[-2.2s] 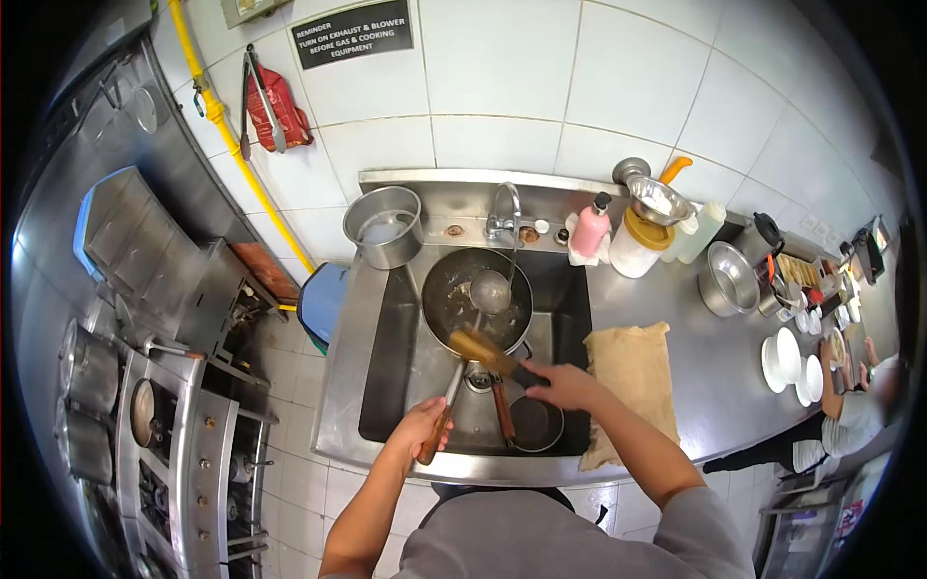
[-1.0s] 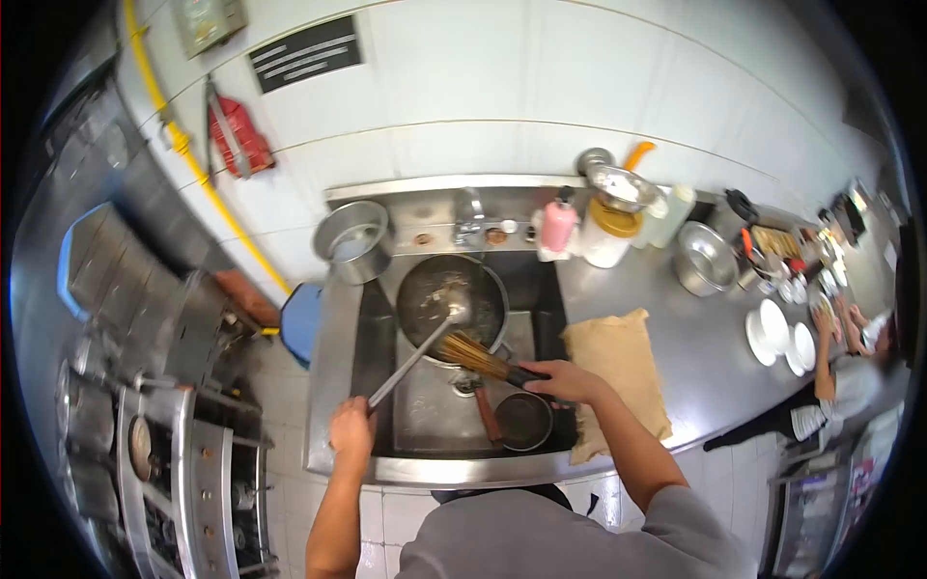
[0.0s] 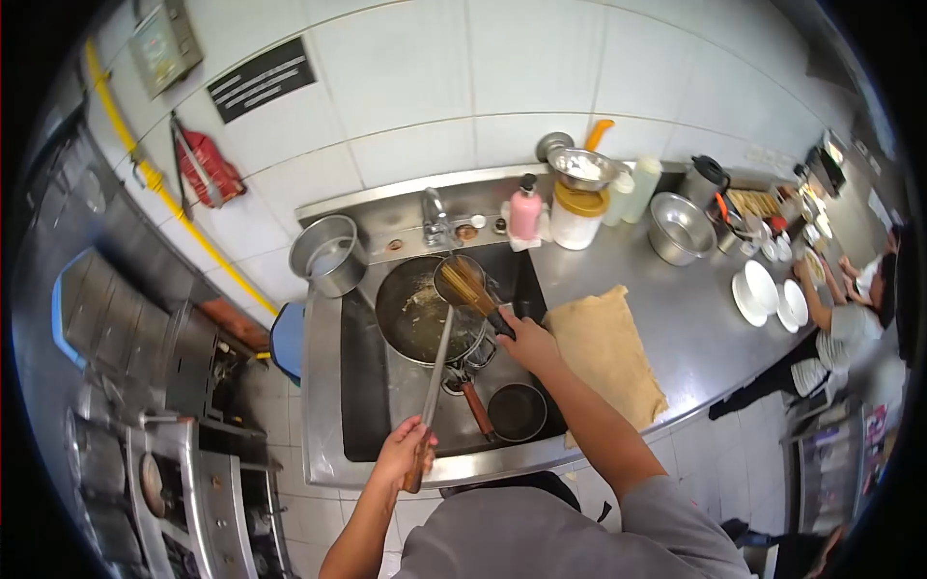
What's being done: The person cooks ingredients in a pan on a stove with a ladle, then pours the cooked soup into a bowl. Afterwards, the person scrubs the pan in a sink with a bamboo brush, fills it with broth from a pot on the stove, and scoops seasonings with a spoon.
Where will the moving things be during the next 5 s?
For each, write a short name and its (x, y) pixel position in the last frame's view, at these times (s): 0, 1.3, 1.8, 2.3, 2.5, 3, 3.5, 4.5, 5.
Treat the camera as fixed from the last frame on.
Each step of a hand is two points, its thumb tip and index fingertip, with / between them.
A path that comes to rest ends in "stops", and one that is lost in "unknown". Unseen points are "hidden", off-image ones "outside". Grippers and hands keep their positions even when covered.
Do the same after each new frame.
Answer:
long steel ladle with wooden handle: (437, 369) (551, 340) (579, 338) stops
bamboo wok brush: (478, 297) (649, 327) (618, 324) (462, 347) (446, 312) (418, 315) (439, 338) (412, 315) (409, 314)
left hand: (420, 422)/(420, 413) (518, 405)/(522, 388) (522, 387)/(520, 374) (444, 390)/(458, 397) (434, 391)/(450, 400) (428, 390)/(444, 402) (418, 389)/(433, 402) stops
right hand: (498, 338)/(502, 306) (652, 345)/(654, 336) (624, 358)/(631, 336) (493, 349)/(478, 332) (469, 333)/(463, 320) (436, 337)/(432, 316) (453, 340)/(451, 330) (443, 330)/(429, 311) (436, 333)/(425, 306)

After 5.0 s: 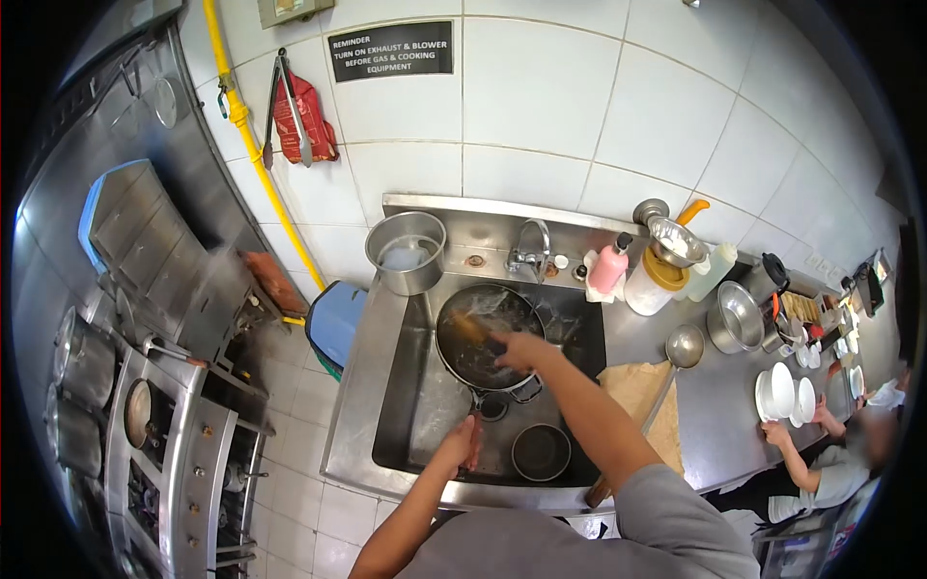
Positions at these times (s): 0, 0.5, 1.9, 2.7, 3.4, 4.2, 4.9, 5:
bamboo wok brush: (482, 337) (485, 332) (537, 344) (563, 348) (575, 352) (522, 333) (477, 360) (486, 337)
left hand: (471, 415)/(482, 430) (466, 412)/(474, 428) (468, 416)/(476, 433) (438, 452)/(431, 434) (457, 431)/(454, 430) (474, 415)/(479, 425) stops
right hand: (505, 364)/(499, 333) (505, 356)/(507, 329) (560, 365)/(553, 342) (595, 389)/(587, 354) (595, 393)/(601, 361) (538, 363)/(528, 339) (499, 363)/(493, 336) (503, 360)/(501, 332)

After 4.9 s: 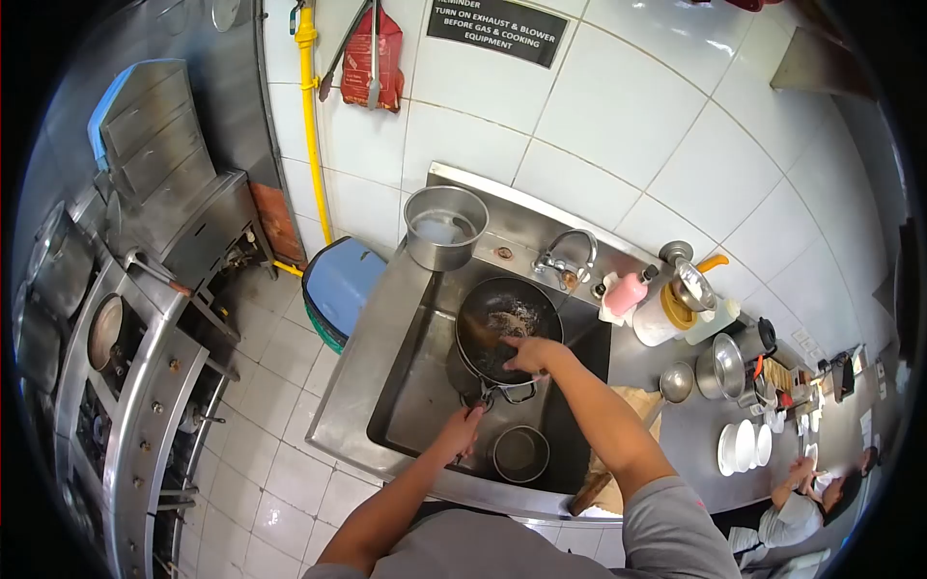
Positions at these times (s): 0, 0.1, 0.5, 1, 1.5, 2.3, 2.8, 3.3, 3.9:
black frying pan with wooden handle: (508, 330) (509, 330) (511, 331) (509, 331) (517, 333) (517, 334) (519, 334) (518, 336) (527, 324)
bamboo wok brush: (497, 352) (509, 332) (534, 326) (527, 328) (567, 325) (577, 336) (564, 314) (559, 331) (583, 323)
left hand: (481, 405)/(480, 418) (481, 405)/(480, 417) (479, 404)/(479, 415) (478, 407)/(475, 420) (476, 407)/(474, 419) (477, 407)/(475, 417) (485, 410)/(480, 424) (480, 412)/(474, 425) (465, 417)/(455, 406)
right hand: (519, 360)/(516, 332) (522, 358)/(523, 330) (547, 363)/(546, 333) (518, 331)/(518, 326) (578, 350)/(576, 328) (583, 357)/(574, 334) (571, 344)/(572, 320) (561, 359)/(562, 336) (590, 363)/(594, 336)

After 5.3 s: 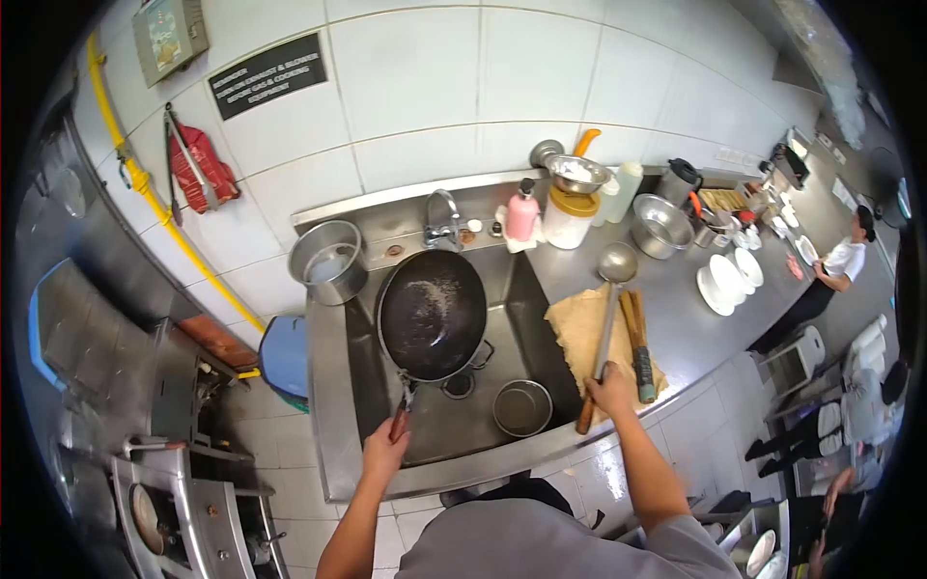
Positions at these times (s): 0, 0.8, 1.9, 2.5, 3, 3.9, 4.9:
black frying pan with wooden handle: (432, 316) (297, 342) outside hidden hidden hidden hidden
long steel ladle with wooden handle: (604, 339) (533, 334) (318, 568) outside hidden hidden hidden
left hand: (409, 431)/(401, 418) (344, 489)/(327, 479) outside outside unknown
right hand: (590, 376)/(608, 362) (550, 365)/(550, 366) (340, 532)/(346, 529) outside unknown

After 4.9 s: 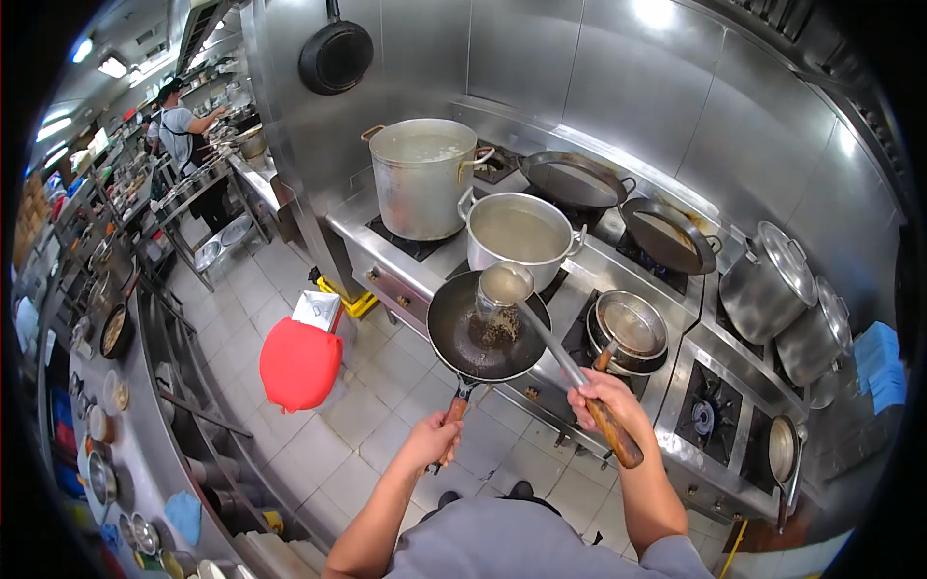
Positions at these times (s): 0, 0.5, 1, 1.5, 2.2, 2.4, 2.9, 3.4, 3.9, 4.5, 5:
black frying pan with wooden handle: (487, 329) (487, 331) (490, 328) (497, 329) (495, 327) (493, 328) (494, 325) (499, 330) (498, 344) (495, 342) (501, 354)
long steel ladle with wooden handle: (559, 356) (570, 324) (543, 265) (578, 310) (579, 336) (567, 285) (556, 283) (577, 358) (577, 370) (548, 275) (584, 376)
left hand: (461, 423)/(460, 424) (465, 427)/(463, 428) (469, 425)/(468, 427) (473, 421)/(472, 423) (470, 421)/(469, 424) (470, 422)/(469, 424) (468, 418)/(468, 420) (470, 421)/(468, 425) (468, 437)/(468, 440) (466, 432)/(465, 434) (474, 453)/(474, 456)
right hand: (584, 386)/(567, 377) (586, 382)/(590, 341) (547, 264)/(549, 270) (594, 320)/(585, 325) (593, 397)/(599, 356) (570, 315)/(574, 295) (561, 282)/(563, 290) (600, 389)/(583, 376) (581, 437)/(594, 394) (544, 281)/(545, 288) (600, 408)/(586, 391)

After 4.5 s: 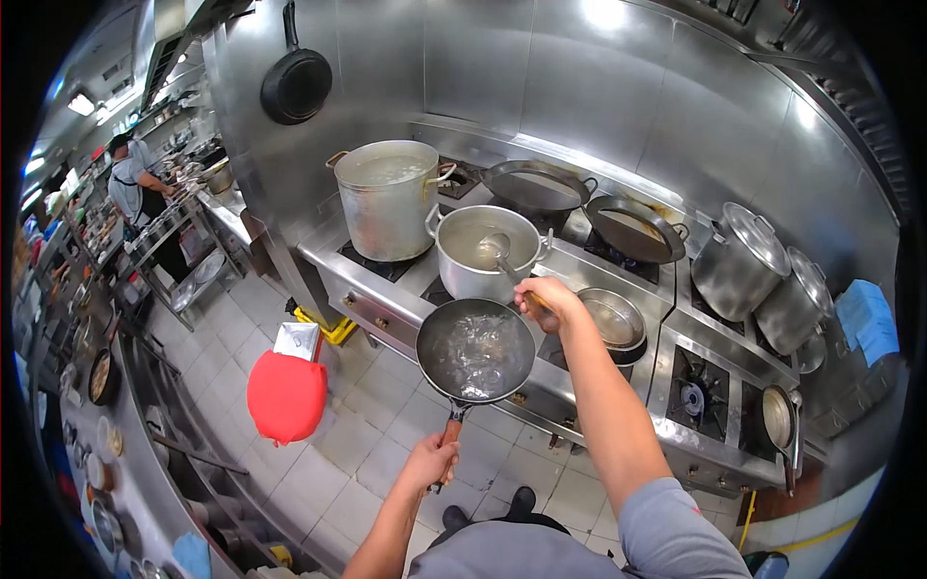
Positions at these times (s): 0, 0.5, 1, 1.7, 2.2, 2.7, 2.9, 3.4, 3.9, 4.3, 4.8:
black frying pan with wooden handle: (475, 352) (482, 363) (559, 452) (690, 414) (717, 391) (710, 382) stops
long steel ladle with wooden handle: (519, 281) (565, 373) (648, 482) (735, 518) outside outside outside outside (691, 562) (653, 510) outside
brass stove burner knob: hidden hidden (705, 463) hidden hidden (677, 456) (655, 461) (649, 462) (650, 457) hidden hidden
left hand: (458, 442)/(458, 444) (469, 460)/(469, 464) (554, 545)/(550, 545) (675, 490)/(671, 490) (717, 450)/(712, 453) (673, 450)/(673, 454) (653, 460)/(648, 458) (651, 458)/(652, 462) (595, 547)/(580, 544) (608, 546)/(597, 542) outside
right hand: (516, 286)/(517, 293) (584, 401)/(569, 387) (673, 518)/(670, 491) (730, 563)/(732, 561) outside outside outside outside outside (663, 525)/(656, 522) outside

